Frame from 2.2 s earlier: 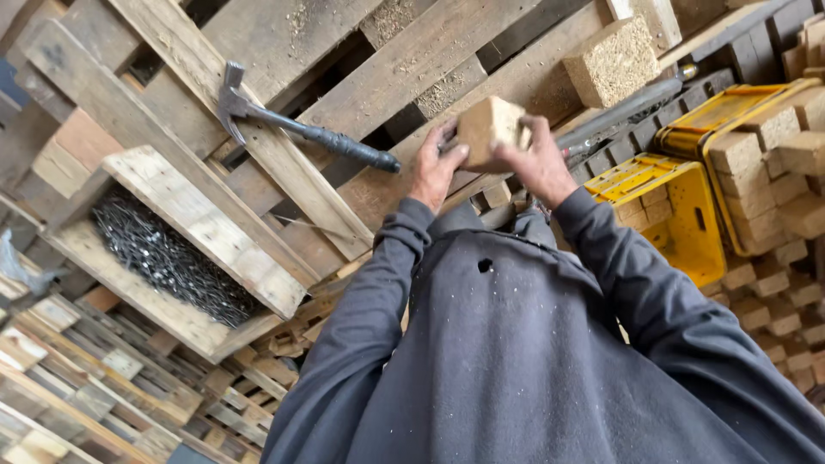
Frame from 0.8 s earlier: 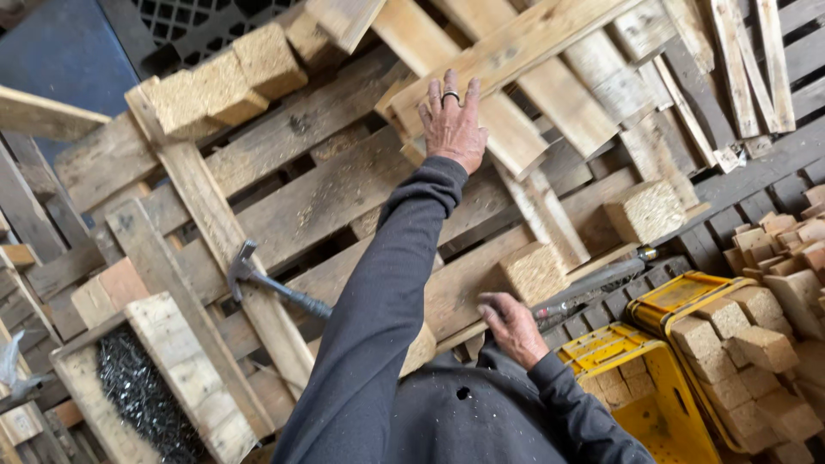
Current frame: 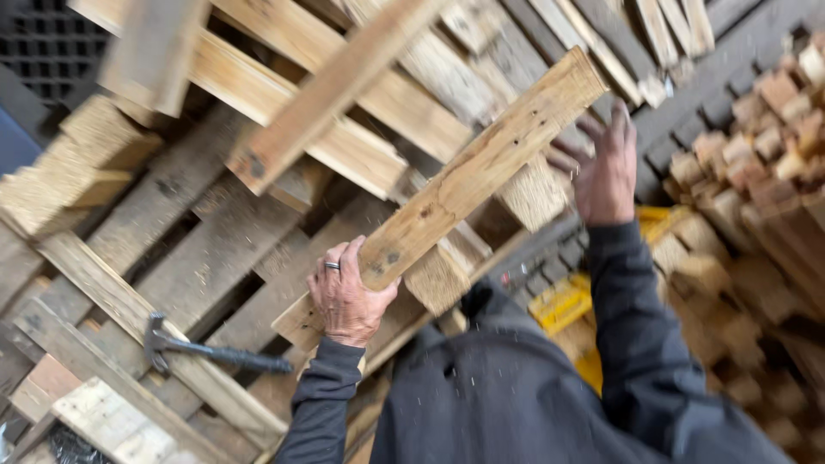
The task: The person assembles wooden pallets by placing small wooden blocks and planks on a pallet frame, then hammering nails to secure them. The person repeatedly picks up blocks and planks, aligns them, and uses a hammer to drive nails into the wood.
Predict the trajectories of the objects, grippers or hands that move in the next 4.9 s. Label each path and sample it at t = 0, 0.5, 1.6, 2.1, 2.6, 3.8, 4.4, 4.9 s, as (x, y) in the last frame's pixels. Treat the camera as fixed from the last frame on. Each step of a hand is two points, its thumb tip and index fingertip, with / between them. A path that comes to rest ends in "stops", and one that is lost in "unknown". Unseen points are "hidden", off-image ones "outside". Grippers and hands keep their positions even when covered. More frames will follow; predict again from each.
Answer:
long light wooden plank: (480, 170) (456, 275) (457, 277) (445, 279) (449, 279) (300, 362) stops
left hand: (399, 278)/(359, 236) (391, 336)/(401, 306) (491, 287)/(475, 247) (534, 242)/(516, 197) (536, 243)/(514, 195) (423, 359)/(419, 350) (249, 381)/(229, 376) outside
right hand: (619, 126)/(606, 112) (595, 189)/(577, 169) (557, 236)/(566, 196) (511, 245)/(548, 206) (516, 239)/(551, 202) (479, 263)/(481, 261) (299, 325)/(301, 320) outside

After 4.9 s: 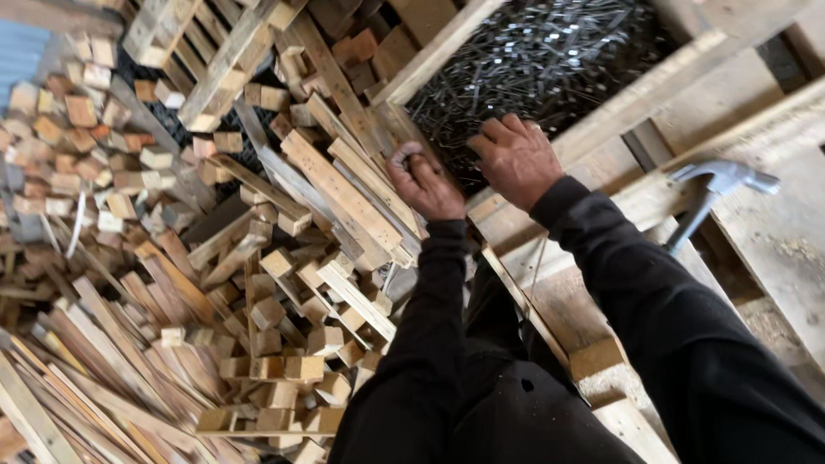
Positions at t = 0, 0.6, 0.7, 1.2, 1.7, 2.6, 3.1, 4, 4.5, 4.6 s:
handful of steel nails: hidden hidden hidden (462, 114) (472, 113) (457, 117) (508, 117) (603, 165) (774, 367) (771, 404)
left hand: (412, 152)/(415, 145) (417, 153)/(423, 145) (418, 152)/(421, 145) (460, 118)/(454, 99) (433, 88)/(463, 85) (418, 90)/(440, 87) (497, 91)/(511, 66) (577, 125)/(612, 119) (806, 324)/outside (786, 354)/outside
right hand: (479, 159)/(472, 140) (438, 138)/(435, 114) (438, 135)/(437, 120) (484, 135)/(484, 133) (508, 65)/(493, 55) (520, 104)/(517, 100) (530, 80)/(523, 66) (607, 196)/(620, 182) (770, 383)/(785, 392) (767, 425)/(779, 436)

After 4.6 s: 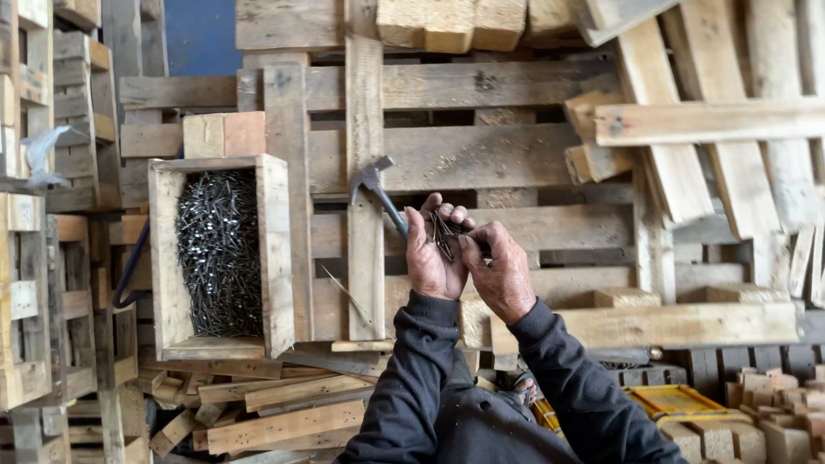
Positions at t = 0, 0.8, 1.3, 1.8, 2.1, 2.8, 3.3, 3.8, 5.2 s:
claw hammer with dark grip: (392, 211) (392, 211) (392, 211) (392, 219) (449, 226) outside (728, 431) outside outside
handful of steel nails: (443, 233) (601, 393) (469, 340) (423, 310) (441, 332) (713, 333) (723, 332) (735, 345) (720, 312)
left hand: (406, 212)/(436, 202) (573, 350)/(591, 359) (475, 340)/(482, 332) (421, 294)/(429, 289) (439, 312)/(442, 311) (732, 342)/(721, 340) (740, 340)/(734, 331) (749, 350)/(757, 345) (735, 316)/(729, 309)
right hand: (462, 242)/(473, 239) (640, 397)/(637, 398) (483, 320)/(485, 306) (410, 260)/(421, 240) (440, 271)/(453, 255) outside (685, 438)/(676, 441) (769, 456)/(749, 454) outside

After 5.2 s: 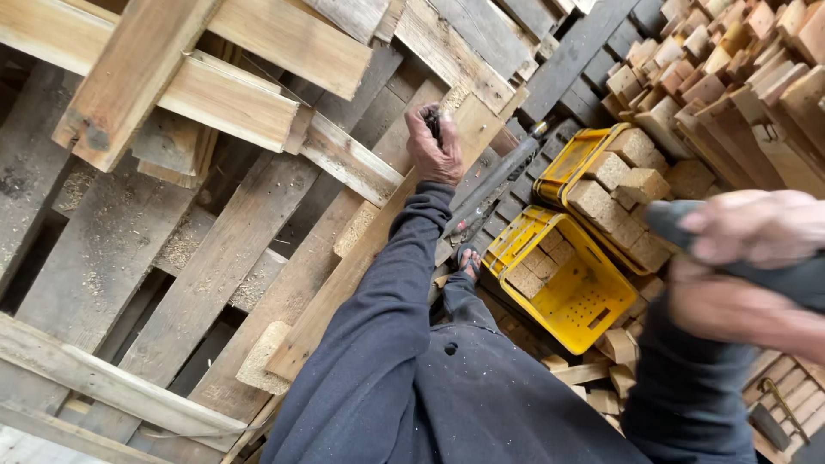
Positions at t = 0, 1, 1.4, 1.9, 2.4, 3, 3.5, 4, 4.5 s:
claw hammer with dark grip: (761, 264) (512, 214) (502, 207) (505, 214) (516, 208) (741, 235) (731, 219) (760, 141) (722, 207)
handful of steel nails: (432, 122) (412, 138) (424, 165) (414, 133) (436, 123) (429, 116) (399, 107) stops
left hand: (444, 114)/(437, 111) (399, 105)/(410, 104) (416, 132)/(423, 137) (436, 119)/(435, 121) (456, 116)/(449, 107) (447, 104)/(444, 101) (402, 91)/(405, 97) (395, 92)/(404, 103) (402, 85)/(400, 96)
right hand: (786, 294)/(743, 271) (504, 246)/(497, 251) (496, 240)/(494, 247) (497, 245)/(495, 256) (506, 244)/(505, 250) (623, 304)/(591, 239) (726, 225)/(694, 221) (813, 216)/(768, 209) (638, 238)/(611, 200)

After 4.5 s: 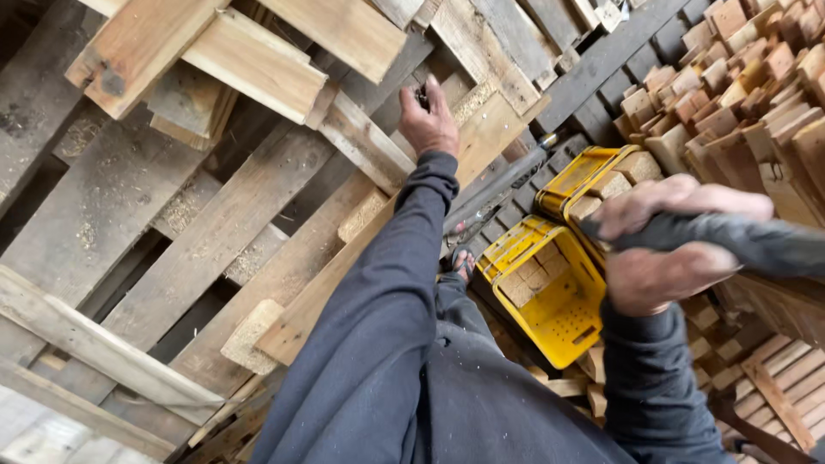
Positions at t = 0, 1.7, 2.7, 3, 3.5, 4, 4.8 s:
claw hammer with dark grip: (754, 241) (308, 159) (305, 171) (305, 171) (314, 161) (318, 153) (460, 261)
handful of steel nails: (423, 98) hidden hidden hidden (322, 260) (304, 277) (343, 271)
left hand: (431, 79)/(426, 89) (363, 262)/(341, 240) (380, 258)/(341, 226) (383, 257)/(348, 227) (305, 241)/(325, 231) (294, 257)/(305, 254) (338, 254)/(353, 251)
right hand: (663, 262)/(636, 221) (375, 167)/(378, 162) (364, 252)/(412, 218) (370, 257)/(414, 219) (350, 174)/(340, 159) (351, 164)/(352, 133) (450, 315)/(452, 311)

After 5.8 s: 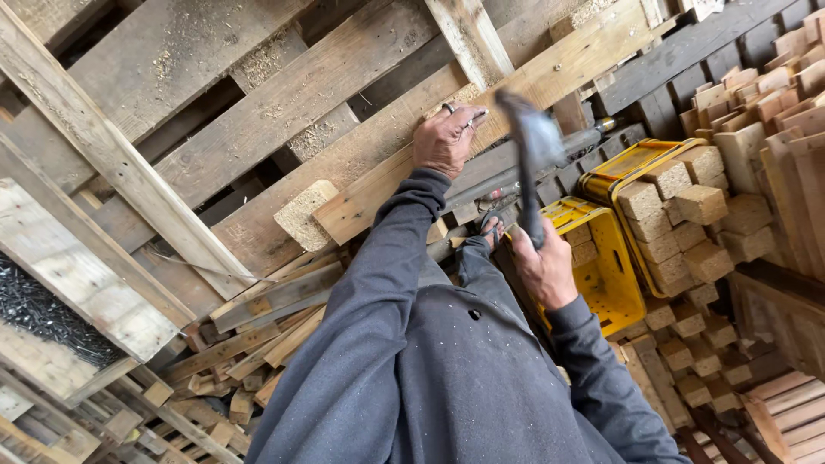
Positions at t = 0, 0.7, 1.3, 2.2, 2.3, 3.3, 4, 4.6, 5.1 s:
claw hammer with dark grip: (528, 180) (681, 116) (805, 228) (524, 174) (533, 187) (572, 180) (503, 120) (522, 131) (761, 303)
handful of steel nails: (462, 122) (427, 100) (426, 102) (408, 143) (423, 148) (427, 140) hidden hidden (393, 137)
left hand: (482, 118)/(482, 108) (433, 86)/(430, 82) (435, 84)/(433, 84) (430, 125)/(429, 131) (446, 138)/(440, 133) (452, 136)/(446, 129) (467, 156)/(441, 139) (472, 154)/(443, 135) (404, 116)/(405, 128)
right hand: (519, 230)/(525, 232) (607, 198)/(584, 211) (776, 224)/(748, 216) (519, 232)/(523, 234) (516, 243)/(521, 242) (541, 252)/(540, 248) (514, 186)/(525, 191) (521, 191)/(529, 196) (699, 358)/(626, 280)

